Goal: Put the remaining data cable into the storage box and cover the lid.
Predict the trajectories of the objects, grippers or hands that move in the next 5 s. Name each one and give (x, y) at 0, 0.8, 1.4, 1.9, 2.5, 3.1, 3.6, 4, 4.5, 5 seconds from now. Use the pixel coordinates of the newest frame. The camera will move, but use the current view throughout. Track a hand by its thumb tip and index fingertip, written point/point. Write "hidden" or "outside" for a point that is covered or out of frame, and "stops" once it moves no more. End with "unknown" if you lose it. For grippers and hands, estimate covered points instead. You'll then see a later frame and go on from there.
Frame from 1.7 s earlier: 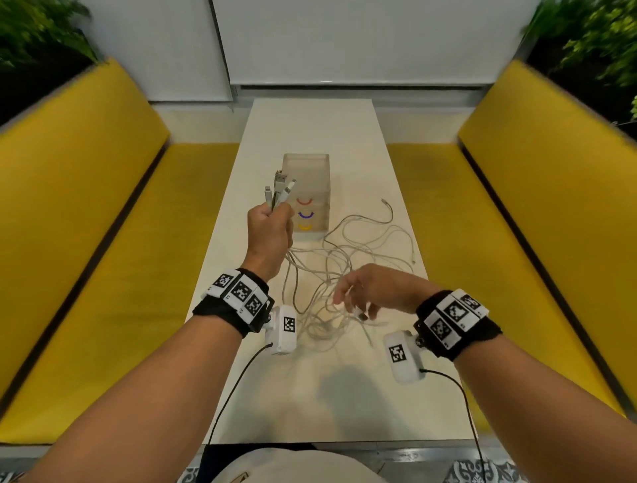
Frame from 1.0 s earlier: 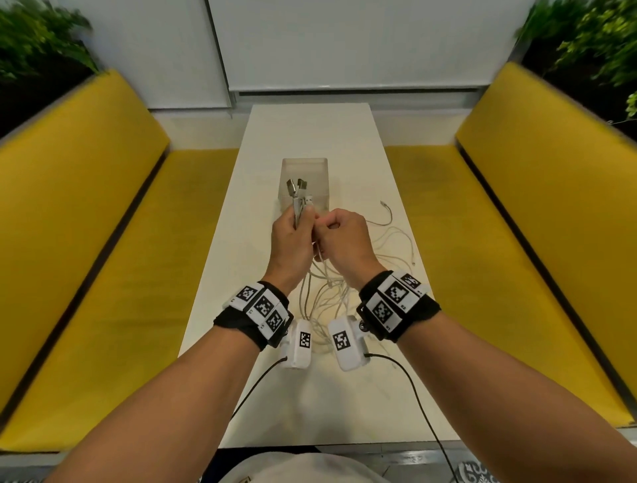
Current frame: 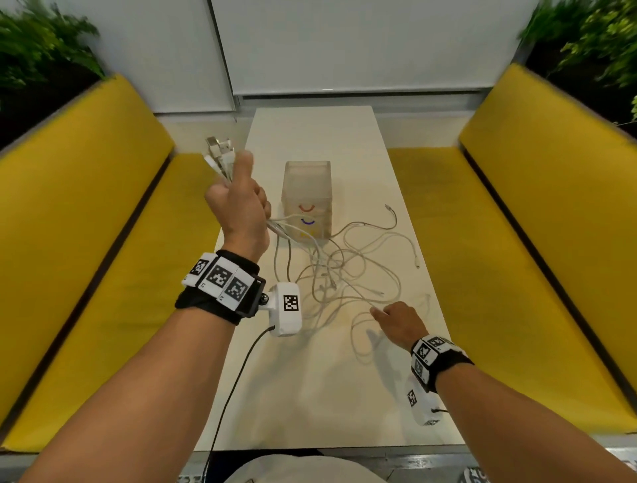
bunch of white data cables: (318, 254) (325, 264) (324, 268) (351, 248) (336, 289) (338, 286) (332, 292) (319, 285) (320, 290) (324, 283)
left hand: (247, 156)/(244, 189) (270, 187)/(279, 219) (292, 208)/(304, 227) (296, 211)/(304, 232) (269, 206)/(285, 228) (229, 190)/(251, 209) (289, 192)/(300, 217) (271, 212)/(283, 227) (251, 217)/(260, 236) (332, 237)/(336, 262)
right hand: (372, 309)/(391, 326) (361, 293)/(380, 305) (319, 225)/(318, 208) (307, 232)/(303, 258) (336, 317)/(364, 330) (361, 325)/(375, 332) (301, 264)/(304, 213) (310, 294)/(340, 316) (334, 296)/(359, 318) (331, 267)/(336, 275)

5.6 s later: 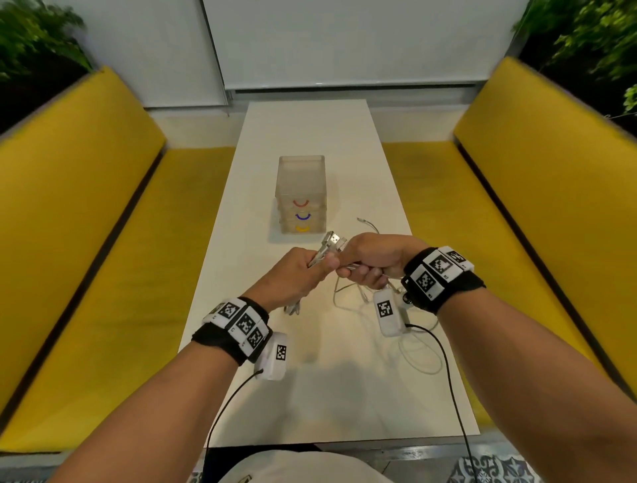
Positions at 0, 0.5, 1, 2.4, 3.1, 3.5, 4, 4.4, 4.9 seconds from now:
bunch of white data cables: (326, 254) (315, 238) (310, 236) (307, 243) (307, 240) (296, 238) (309, 266) (296, 263) (277, 257)
left hand: (340, 256)/(316, 277) (296, 231)/(286, 252) (319, 214)/(321, 239) (306, 229)/(313, 235) (316, 236)/(317, 238) (304, 230)/(307, 236) (313, 221)/(313, 244) (288, 202)/(283, 228) (295, 201)/(278, 228)
right hand: (327, 259)/(347, 272) (338, 229)/(365, 245) (316, 240)/(307, 266) (315, 228)/(315, 245) (360, 225)/(352, 231) (327, 234)/(323, 240) (302, 302)/(322, 310) (321, 298)/(351, 308) (331, 284)/(345, 290)

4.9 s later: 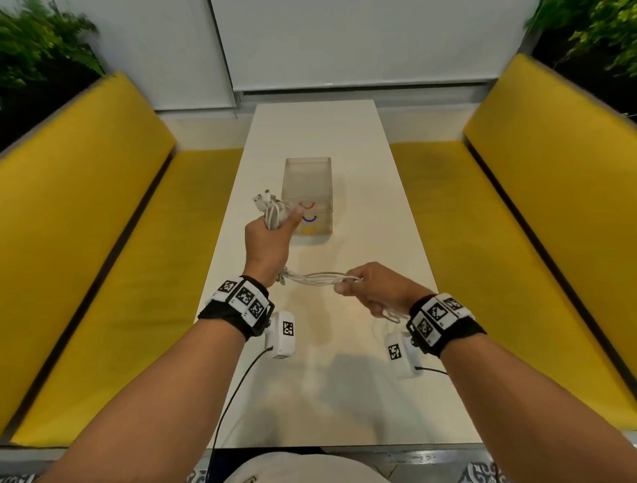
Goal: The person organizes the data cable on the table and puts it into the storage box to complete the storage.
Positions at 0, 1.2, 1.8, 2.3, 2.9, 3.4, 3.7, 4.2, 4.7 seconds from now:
bunch of white data cables: (282, 261) (302, 261) (313, 237) (313, 239) (297, 255) (286, 249) (317, 256) (331, 267) (313, 262)
left hand: (299, 204)/(283, 232) (317, 250)/(312, 264) (343, 237)/(327, 247) (332, 231)/(332, 243) (302, 216)/(304, 235) (298, 211)/(291, 228) (341, 234)/(328, 248) (351, 268)/(351, 263) (339, 251)/(330, 263)
right hand: (336, 288)/(350, 294) (359, 254)/(368, 265) (323, 263)/(313, 267) (324, 263)/(321, 260) (337, 297)/(354, 317) (356, 292)/(363, 314) (338, 263)/(347, 282) (338, 241)/(344, 261) (353, 243)/(364, 262)

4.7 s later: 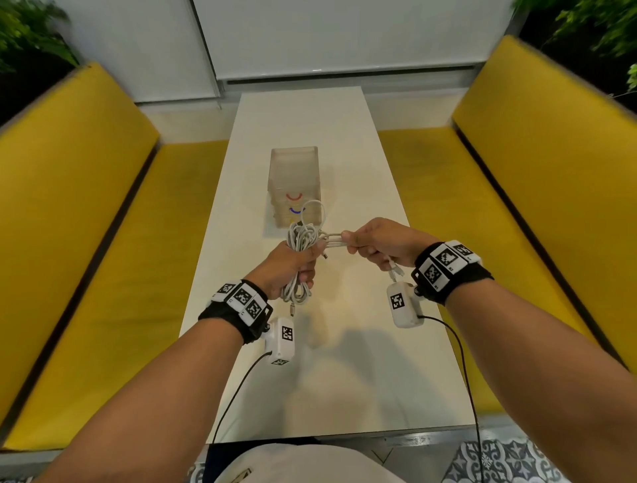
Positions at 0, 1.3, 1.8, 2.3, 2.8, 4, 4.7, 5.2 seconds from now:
bunch of white data cables: (301, 254) (297, 232) (302, 248) (298, 246) (292, 226) (293, 238) (257, 206) (239, 166)
left hand: (326, 241)/(318, 254) (311, 220)/(312, 231) (324, 238)/(317, 246) (320, 229)/(312, 238) (318, 218)/(313, 221) (312, 216)/(306, 231) (274, 190)/(268, 199) (257, 159)/(251, 163)
right hand: (340, 234)/(353, 252) (321, 248)/(319, 232) (324, 218)/(309, 193) (338, 221)/(330, 217) (317, 246)/(310, 249) (307, 257)/(306, 263) (308, 230)/(304, 233) (297, 201)/(295, 202)

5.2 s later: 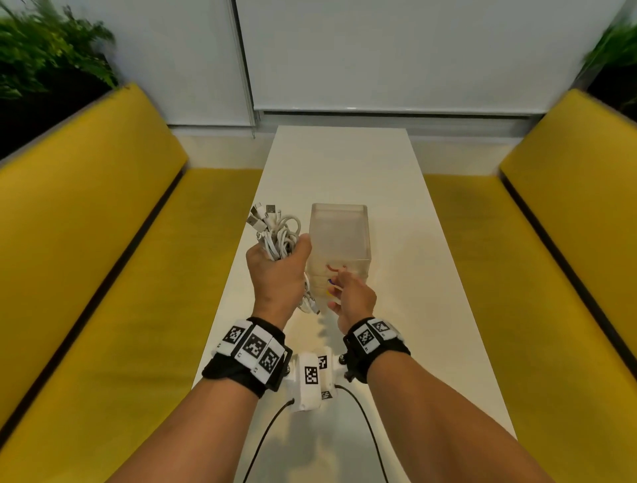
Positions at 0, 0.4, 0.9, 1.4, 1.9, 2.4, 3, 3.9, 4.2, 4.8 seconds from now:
bunch of white data cables: (281, 247) (281, 242) (305, 238) (354, 263) (363, 272) (359, 280) (351, 278) (356, 289) (353, 286) (353, 280)
clear plastic drawer with red handle: (338, 241) (340, 246) (344, 286) stops
left hand: (304, 237)/(297, 246) (303, 235)/(299, 245) (326, 223)/(322, 236) (375, 269)/(350, 266) (388, 277)/(361, 262) (363, 267)/(351, 294) (372, 268)/(351, 261) (355, 274)/(352, 272) (345, 266)/(343, 285) (364, 282)/(343, 266)
right hand: (340, 275)/(336, 275) (343, 277)/(341, 293) (345, 316)/(342, 335) (340, 321)/(332, 338) (341, 326)/(335, 332) (342, 333)/(333, 342) (338, 334)/(335, 347) (341, 328)/(336, 341) (340, 327)/(341, 340) (342, 333)/(336, 337)

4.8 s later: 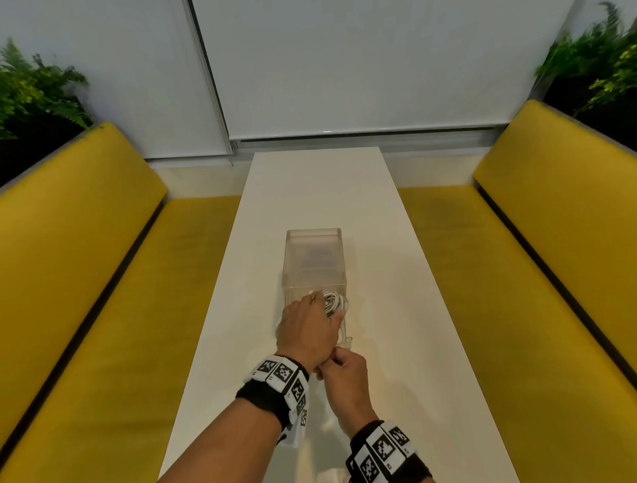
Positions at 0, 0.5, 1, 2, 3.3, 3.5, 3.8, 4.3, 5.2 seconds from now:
bunch of white data cables: (330, 307) (328, 301) (325, 299) (326, 312) (324, 299) (320, 299) (321, 298) (322, 297) (325, 296)
clear plastic drawer with red handle: (317, 317) (315, 316) (316, 313) (322, 312) (319, 299) stops
left hand: (340, 308)/(320, 292) (333, 301)/(319, 306) (339, 290)/(333, 307) (312, 335)/(316, 301) (307, 308)/(306, 315) (285, 324)/(302, 324) (288, 318)/(294, 324) (294, 311)/(298, 321) (312, 303)/(306, 303)
right hand: (322, 364)/(315, 369) (324, 363)/(318, 373) (320, 358)/(315, 367) (324, 344)/(316, 347) (319, 325)/(312, 331) (319, 324)/(312, 327) (323, 326)/(313, 326) (315, 324)/(309, 328) (317, 331)/(311, 340)

